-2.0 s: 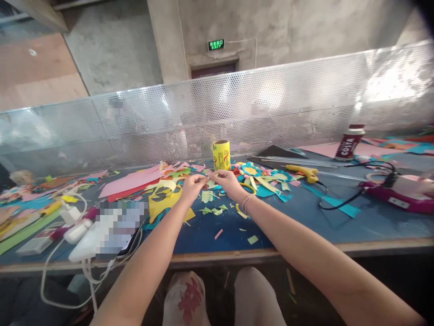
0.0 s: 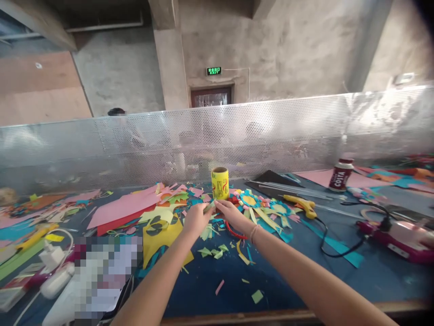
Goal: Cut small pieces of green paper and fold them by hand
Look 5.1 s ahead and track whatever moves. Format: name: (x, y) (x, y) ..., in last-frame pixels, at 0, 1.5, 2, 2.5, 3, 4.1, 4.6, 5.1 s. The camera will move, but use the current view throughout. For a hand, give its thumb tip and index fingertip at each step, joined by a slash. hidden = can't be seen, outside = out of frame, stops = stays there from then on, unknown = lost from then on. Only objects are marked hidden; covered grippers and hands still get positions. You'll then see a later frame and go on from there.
small light green paper piece: (210, 207) (205, 208) (197, 202) (201, 205) (193, 204) stops
red-handled scissors: (232, 229) (230, 224) (224, 208) (223, 212) (222, 216) (218, 217) stops
left hand: (214, 209)/(213, 211) (204, 207)/(203, 210) (199, 205)/(197, 205) (202, 206)/(200, 206) (197, 203)/(193, 202) stops
right hand: (212, 203)/(213, 211) (235, 223)/(236, 221) (222, 211)/(226, 208) (215, 213)/(222, 209) (214, 217)/(219, 215) (212, 216)/(218, 221) stops

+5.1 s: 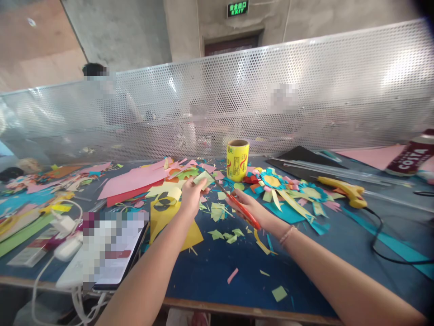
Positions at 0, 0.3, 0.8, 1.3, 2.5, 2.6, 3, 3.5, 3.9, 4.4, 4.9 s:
small light green paper piece: (204, 179) (205, 179) (206, 180) (206, 179) (209, 181) (209, 181) (210, 181) stops
left hand: (208, 178)/(204, 178) (208, 178)/(204, 179) (210, 179)/(205, 180) (210, 179)/(206, 181) (214, 181)/(210, 182) (214, 181)/(210, 182) (214, 181)/(210, 183) stops

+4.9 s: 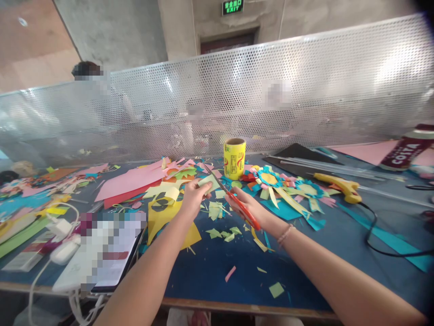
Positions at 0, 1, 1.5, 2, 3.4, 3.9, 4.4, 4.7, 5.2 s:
small light green paper piece: (210, 182) (210, 180) (212, 184) (218, 188) (223, 190) stops
red-handled scissors: (234, 197) (236, 195) (237, 205) (242, 213) stops
left hand: (212, 182)/(209, 184) (207, 184)/(204, 179) (209, 188)/(207, 179) (214, 187)/(214, 184) (222, 192)/(219, 187) (224, 192)/(218, 190) (223, 191)/(218, 189) (220, 191)/(219, 189) (225, 192)/(217, 186)

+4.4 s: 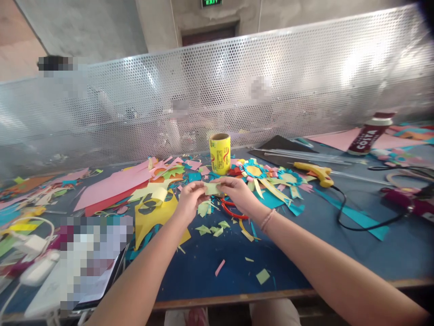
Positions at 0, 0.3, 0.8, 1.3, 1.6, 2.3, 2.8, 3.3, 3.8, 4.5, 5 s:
right hand: (217, 187)/(211, 185) (218, 186)/(212, 185) (215, 186)/(213, 179) (215, 187)/(215, 181) (215, 187)/(215, 181) (214, 188)/(214, 183) (214, 188)/(213, 184) (214, 189)/(213, 184) (213, 189)/(212, 188) (216, 183)/(215, 189) (216, 184)/(219, 193)

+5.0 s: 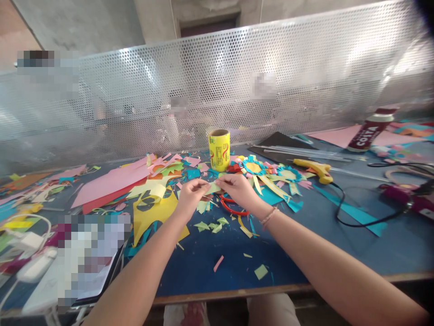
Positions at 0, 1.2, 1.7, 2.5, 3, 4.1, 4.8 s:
small light green paper piece: (213, 187) (211, 189) (213, 192) (197, 177) (188, 174) stops
red-handled scissors: (228, 203) (228, 203) (228, 203) (224, 200) (219, 187) (218, 193) (217, 193)
left hand: (212, 184)/(209, 186) (212, 185)/(210, 188) (216, 190)/(214, 192) (202, 179)/(198, 176) (192, 172)/(192, 175) stops
right hand: (214, 181)/(217, 190) (215, 183)/(214, 189) (216, 186)/(215, 192) (229, 200)/(230, 198) (212, 190)/(218, 187) (209, 192)/(211, 193) (206, 193)/(218, 195)

